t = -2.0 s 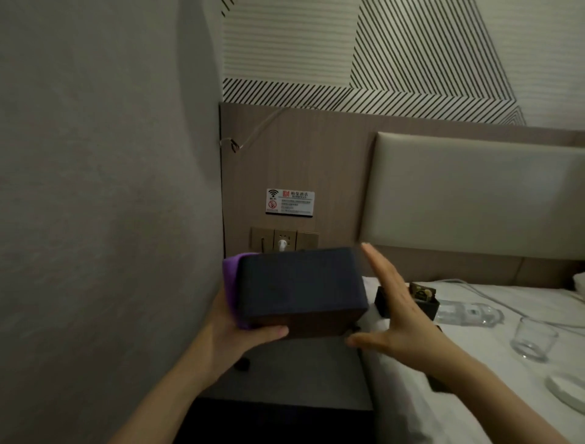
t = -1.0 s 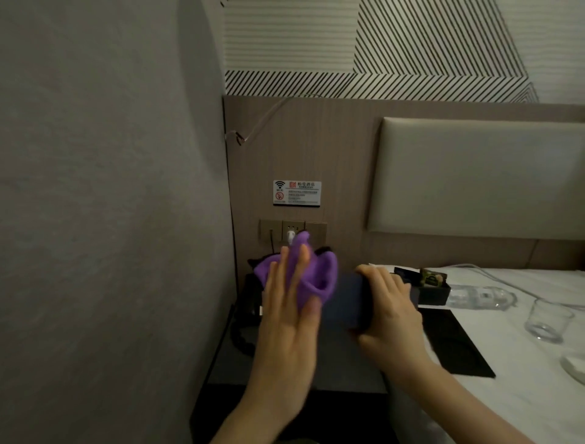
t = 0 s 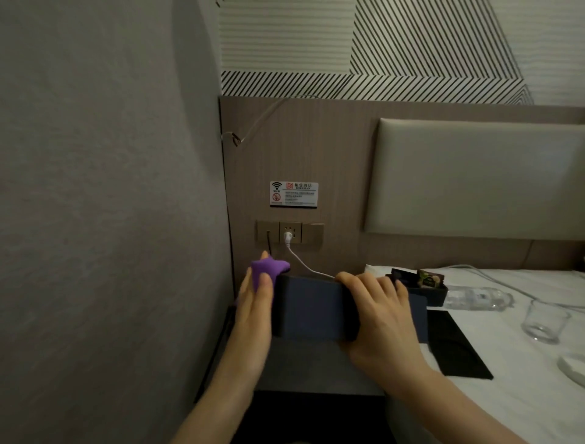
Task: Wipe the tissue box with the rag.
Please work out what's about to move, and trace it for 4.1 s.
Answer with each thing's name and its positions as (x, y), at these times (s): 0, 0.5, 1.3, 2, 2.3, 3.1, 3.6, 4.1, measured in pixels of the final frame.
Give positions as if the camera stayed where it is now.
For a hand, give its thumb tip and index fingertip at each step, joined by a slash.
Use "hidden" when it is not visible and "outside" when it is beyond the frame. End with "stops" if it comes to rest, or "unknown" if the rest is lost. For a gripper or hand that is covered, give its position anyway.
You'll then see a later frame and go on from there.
brown and navy tissue box: (347, 311) (358, 312) (336, 291) (345, 308) (330, 309) (315, 325) (319, 320) (325, 307)
purple rag: (268, 275) (291, 297) (266, 298) (312, 298) (285, 296) (269, 299) (252, 292) (261, 272)
left hand: (270, 275)/(277, 253) (301, 351)/(312, 265) (283, 325)/(273, 263) (315, 284)/(319, 264) (283, 287)/(284, 273) (260, 287)/(269, 278) (247, 293)/(236, 267) (252, 270)/(244, 243)
right hand: (333, 343)/(335, 279) (323, 340)/(327, 277) (367, 325)/(374, 249) (330, 335)/(346, 281) (325, 338)/(347, 283) (341, 327)/(353, 290) (357, 318)/(350, 326) (369, 310)/(362, 301)

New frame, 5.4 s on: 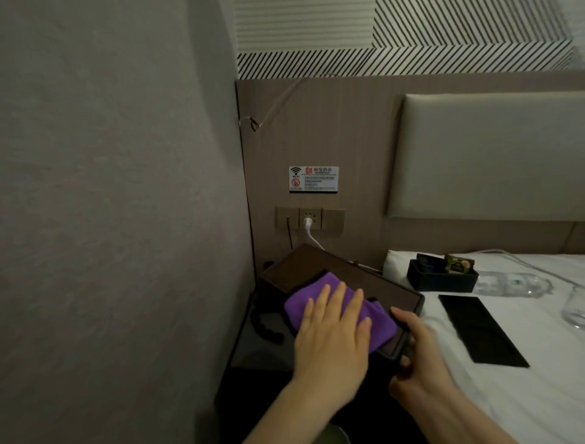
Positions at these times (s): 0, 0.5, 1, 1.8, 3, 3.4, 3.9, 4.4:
brown and navy tissue box: (340, 302) (348, 332) (314, 323) (340, 307) (338, 309) (336, 312) (354, 316) (372, 300)
purple rag: (338, 311) (295, 298) (361, 300) (391, 342) (292, 329) (298, 332) (318, 326) (344, 321)
left hand: (366, 316)/(359, 282) (311, 291)/(301, 271) (380, 295)/(390, 271) (410, 344)/(413, 312) (292, 274)/(322, 293) (326, 296)/(321, 300) (347, 301)/(342, 306) (362, 301)/(349, 303)
right hand: (386, 308)/(378, 317) (378, 334)/(375, 332) (370, 334)/(375, 329) (378, 335)/(388, 326) (357, 377)/(347, 316) (360, 385)/(355, 299) (379, 333)/(375, 338) (387, 312)/(391, 319)

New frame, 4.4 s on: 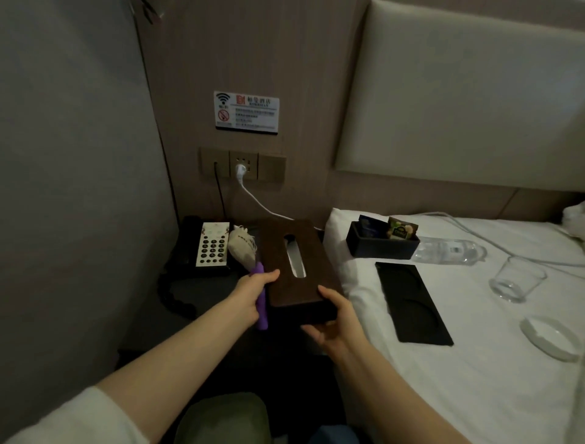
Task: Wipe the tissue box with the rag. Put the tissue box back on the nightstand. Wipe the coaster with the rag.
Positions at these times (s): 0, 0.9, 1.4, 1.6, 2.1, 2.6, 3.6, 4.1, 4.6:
brown and navy tissue box: (297, 270) (313, 293) (312, 293) (314, 294) (318, 309) stops
purple rag: (261, 296) (277, 307) (274, 304) (271, 302) (272, 298) (294, 304) (288, 296) (239, 269) (196, 276)
black rectangular two-cup coaster: (412, 301) (412, 301) (412, 301) (412, 301) (412, 301) (412, 301) (402, 287) (304, 286) (199, 302)
left hand: (284, 273)/(271, 273) (287, 289)/(273, 295) (274, 283)/(274, 290) (265, 282)/(261, 292) (259, 280)/(257, 285) (279, 284)/(283, 285) (275, 271)/(279, 275) (228, 235)/(235, 241) (208, 273)/(214, 242)
right hand: (308, 289)/(315, 295) (317, 315)/(322, 320) (320, 319)/(324, 317) (323, 319)/(330, 313) (379, 278)/(389, 258) (399, 299)/(434, 302) (416, 288)/(413, 282) (318, 279)/(315, 277) (204, 329)/(201, 286)

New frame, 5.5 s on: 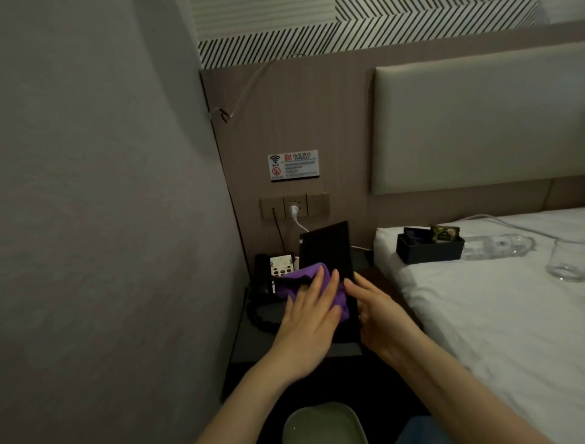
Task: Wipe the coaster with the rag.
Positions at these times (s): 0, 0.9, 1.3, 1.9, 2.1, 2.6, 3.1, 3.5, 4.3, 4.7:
purple rag: (313, 291) (333, 337) (312, 297) (288, 296) (293, 274) (308, 285) (300, 289) (279, 277) (322, 308) (280, 296)
black rectangular two-cup coaster: (329, 279) (337, 308) (327, 323) (342, 320) (362, 319) (358, 314) (352, 315) (349, 301) (361, 261) (340, 281)
left hand: (338, 304)/(339, 270) (357, 370)/(375, 334) (315, 300)/(306, 266) (309, 279)/(312, 258) (300, 253)/(297, 231) (312, 246)/(321, 246) (311, 260)/(314, 253) (258, 251)/(268, 253) (320, 280)/(324, 280) (281, 272)/(290, 268)
right hand: (336, 285)/(339, 272) (348, 304)/(332, 317) (336, 315)/(326, 310) (357, 310)/(345, 313) (372, 304)/(357, 304) (364, 294)/(352, 301) (354, 290)/(344, 298) (355, 278)/(342, 281) (372, 256)/(362, 251) (357, 265)/(349, 266)

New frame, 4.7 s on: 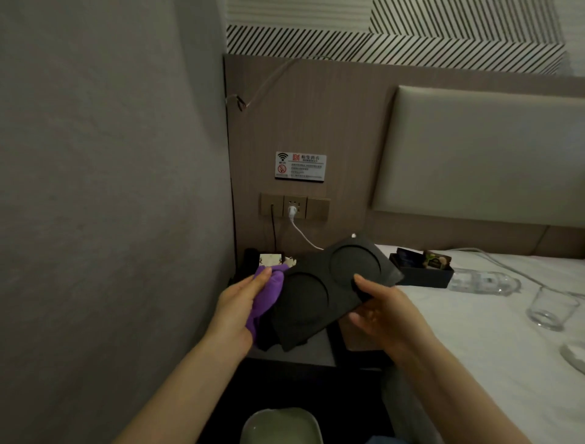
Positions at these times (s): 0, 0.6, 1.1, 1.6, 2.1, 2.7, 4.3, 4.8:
purple rag: (266, 295) (278, 317) (227, 349) (232, 359) (285, 374) (276, 364) hidden hidden
black rectangular two-cup coaster: (329, 290) (331, 294) (291, 357) (291, 422) (311, 375) (300, 361) hidden hidden
left hand: (272, 270)/(281, 268) (271, 287)/(281, 291) (238, 320)/(240, 324) (226, 335)/(246, 343) (278, 342)/(293, 346) (278, 337)/(283, 338) unknown
right hand: (348, 277)/(340, 277) (347, 295)/(344, 287) (374, 338)/(343, 337) (334, 436)/(318, 412) (336, 409)/(334, 395) (326, 386)/(324, 374) unknown

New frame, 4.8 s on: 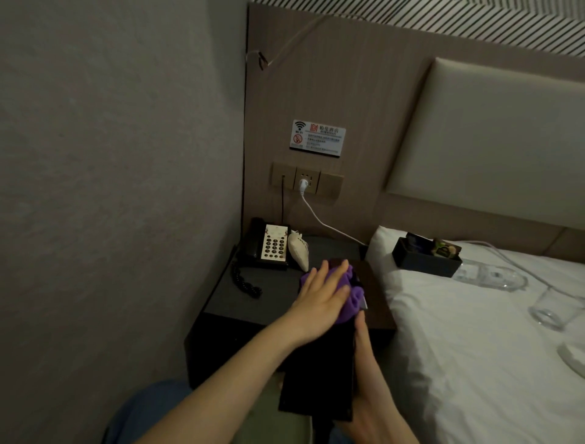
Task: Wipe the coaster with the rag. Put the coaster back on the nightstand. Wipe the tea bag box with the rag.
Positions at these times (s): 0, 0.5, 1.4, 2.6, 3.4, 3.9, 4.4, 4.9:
purple rag: hidden hidden (280, 313) (251, 276) (269, 267) (370, 271) (387, 269) (384, 273)
black rectangular two-cup coaster: hidden hidden (305, 300) (279, 276) (287, 274) (297, 283) stops

